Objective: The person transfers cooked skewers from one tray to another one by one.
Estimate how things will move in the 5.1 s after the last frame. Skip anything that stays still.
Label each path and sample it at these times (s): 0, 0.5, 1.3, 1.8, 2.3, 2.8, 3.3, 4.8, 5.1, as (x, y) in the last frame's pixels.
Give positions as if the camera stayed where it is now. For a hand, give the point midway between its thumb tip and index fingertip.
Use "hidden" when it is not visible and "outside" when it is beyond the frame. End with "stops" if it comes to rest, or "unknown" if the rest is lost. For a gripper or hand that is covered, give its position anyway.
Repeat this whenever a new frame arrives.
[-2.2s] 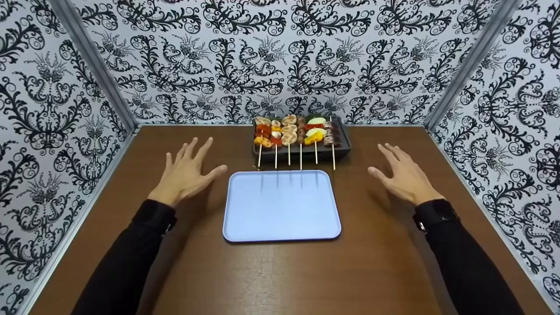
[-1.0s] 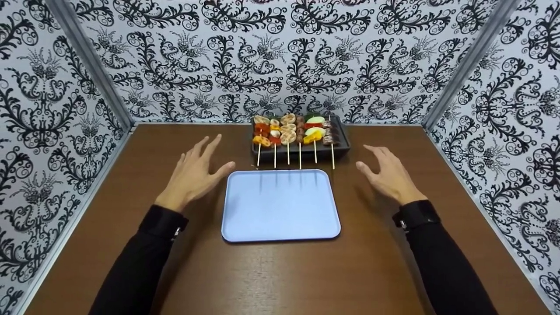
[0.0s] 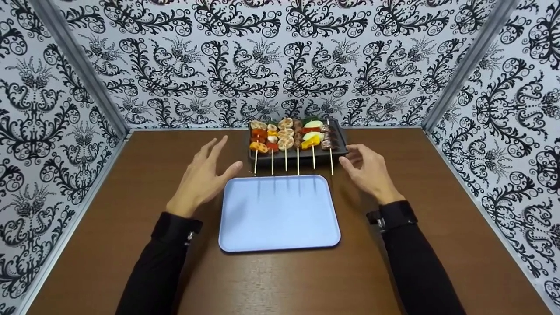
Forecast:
left hand: (234, 152) (242, 155) (243, 168) (231, 183) (227, 192) (228, 196) (228, 200) (226, 206) (227, 207)
right hand: (345, 156) (341, 159) (336, 164) (333, 165) (332, 165) (334, 165) (335, 166) (340, 168) (341, 167)

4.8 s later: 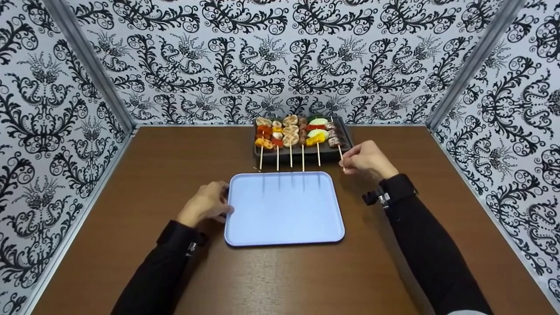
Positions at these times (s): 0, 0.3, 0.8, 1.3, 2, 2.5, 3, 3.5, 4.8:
fish skewer with dark silver pieces: (336, 141) (337, 140) (342, 139) (343, 138) (334, 143) (322, 151) (308, 161) (297, 170) (280, 197)
right hand: (345, 165) (345, 164) (350, 162) (353, 163) (344, 174) (334, 183) (322, 195) (312, 205) (297, 231)

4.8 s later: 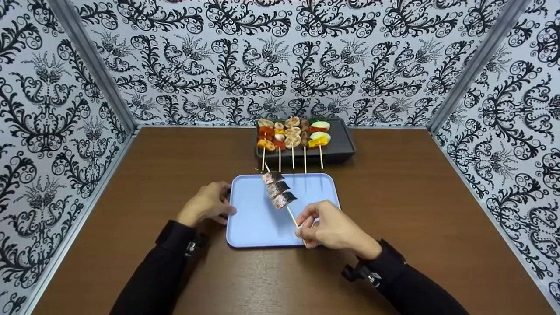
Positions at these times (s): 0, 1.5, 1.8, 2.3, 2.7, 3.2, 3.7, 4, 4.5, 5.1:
fish skewer with dark silver pieces: (283, 199) (249, 206) (245, 207) (242, 209) stops
right hand: (299, 233) (256, 239) (250, 241) (244, 243) (244, 244) (245, 245) (253, 230) (260, 217) (277, 194) (304, 170)

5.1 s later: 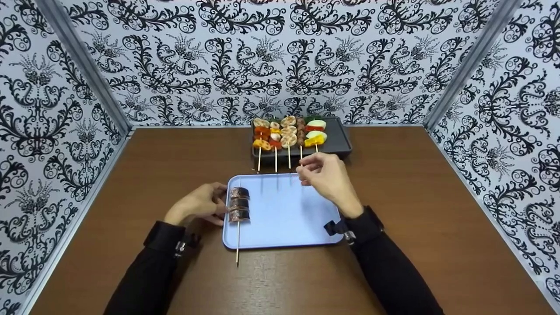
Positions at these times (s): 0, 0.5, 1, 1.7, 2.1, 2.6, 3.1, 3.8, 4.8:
right hand: (300, 169) (315, 161) (324, 159) (321, 162) (318, 162) (320, 161) (320, 162) (319, 162) (313, 164)

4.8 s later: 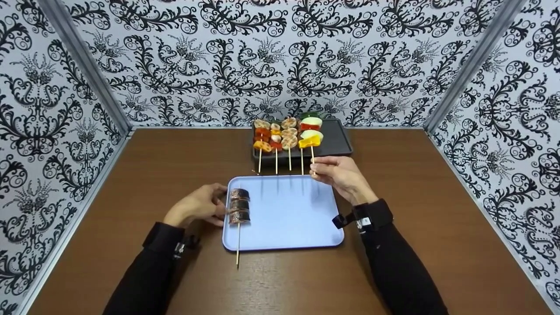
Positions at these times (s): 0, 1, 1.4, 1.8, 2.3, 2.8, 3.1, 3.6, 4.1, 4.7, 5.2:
pepper and onion vegetable skewer: (311, 140) (294, 159) (292, 167) (290, 177) (283, 190) (280, 201) (279, 205) (276, 216) (272, 215) (267, 210) (261, 211)
right hand: (314, 166) (301, 193) (300, 203) (300, 214) (295, 230) (292, 243) (291, 249) (291, 259) (286, 256) (277, 250) (270, 249)

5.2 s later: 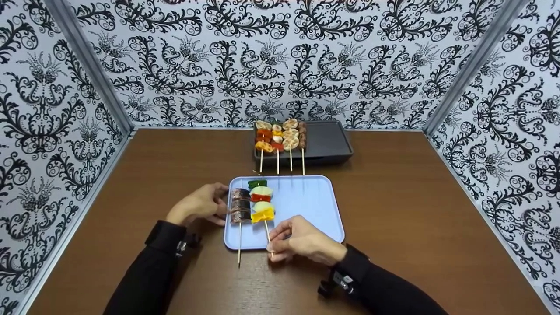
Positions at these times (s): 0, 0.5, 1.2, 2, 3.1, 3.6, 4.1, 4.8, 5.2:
right hand: (271, 248) (268, 248) (266, 251) (274, 236) (301, 201) (310, 187) (311, 172) (307, 168) (305, 169)

